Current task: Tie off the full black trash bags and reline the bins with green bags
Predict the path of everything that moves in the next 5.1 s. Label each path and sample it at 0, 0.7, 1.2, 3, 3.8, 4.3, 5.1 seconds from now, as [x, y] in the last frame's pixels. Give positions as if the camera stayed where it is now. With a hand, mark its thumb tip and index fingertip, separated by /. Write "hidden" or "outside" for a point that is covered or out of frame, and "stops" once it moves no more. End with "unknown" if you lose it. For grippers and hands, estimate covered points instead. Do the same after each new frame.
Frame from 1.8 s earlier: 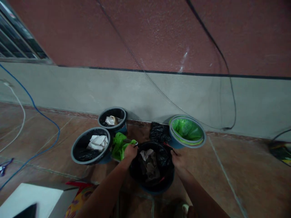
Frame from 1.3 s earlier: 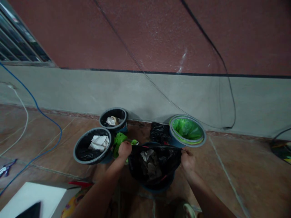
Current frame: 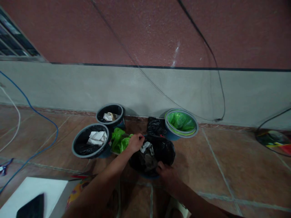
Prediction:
black trash bag with red drawstring: [153, 155] [153, 154] [155, 156] [150, 163] [148, 161] [150, 164] [152, 162]
left hand: [143, 138]/[144, 140] [147, 141]/[149, 142] [152, 156]/[154, 156] [155, 147]/[153, 148] [151, 134]/[149, 138] [155, 136]/[155, 135] [157, 155]/[159, 160]
right hand: [162, 176]/[156, 174] [159, 160]/[156, 163] [157, 161]/[154, 157] [142, 153]/[142, 151] [156, 140]/[150, 143] [146, 142]/[149, 148] [157, 134]/[153, 130]

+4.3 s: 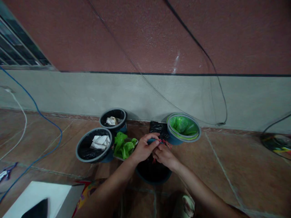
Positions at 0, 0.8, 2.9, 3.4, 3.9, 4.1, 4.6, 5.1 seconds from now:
left hand: [158, 141]/[158, 140] [161, 160]/[163, 165] [153, 148]/[153, 149] [147, 153]/[145, 158] [152, 149]/[150, 153] [156, 160]/[157, 156] [155, 154]/[156, 158] [153, 151]/[153, 154]
right hand: [149, 146]/[153, 153] [160, 138]/[156, 135] [162, 145]/[160, 147] unknown

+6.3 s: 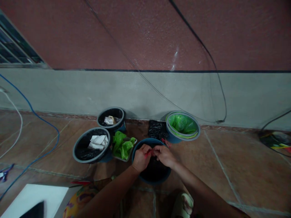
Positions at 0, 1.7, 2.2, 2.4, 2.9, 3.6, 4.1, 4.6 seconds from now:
black trash bag with red drawstring: [153, 167] [153, 157] [149, 119] [143, 117] [135, 127] stops
green plastic bag: [124, 146] [124, 146] [124, 146] [124, 146] [124, 146] [120, 144] [119, 129] [149, 147]
left hand: [150, 151]/[152, 154] [147, 168]/[144, 163] [136, 140]/[132, 134] [132, 138]/[127, 132] [114, 129]/[112, 127] [104, 129]/[103, 129] [121, 134]/[117, 123] [136, 140]/[143, 135]
right hand: [155, 152]/[152, 156] [160, 145]/[155, 145] [151, 102]/[151, 103] [148, 108]/[148, 108] [132, 137]/[131, 139] [123, 136]/[123, 138] [130, 117]/[133, 116] [179, 132]/[177, 126]

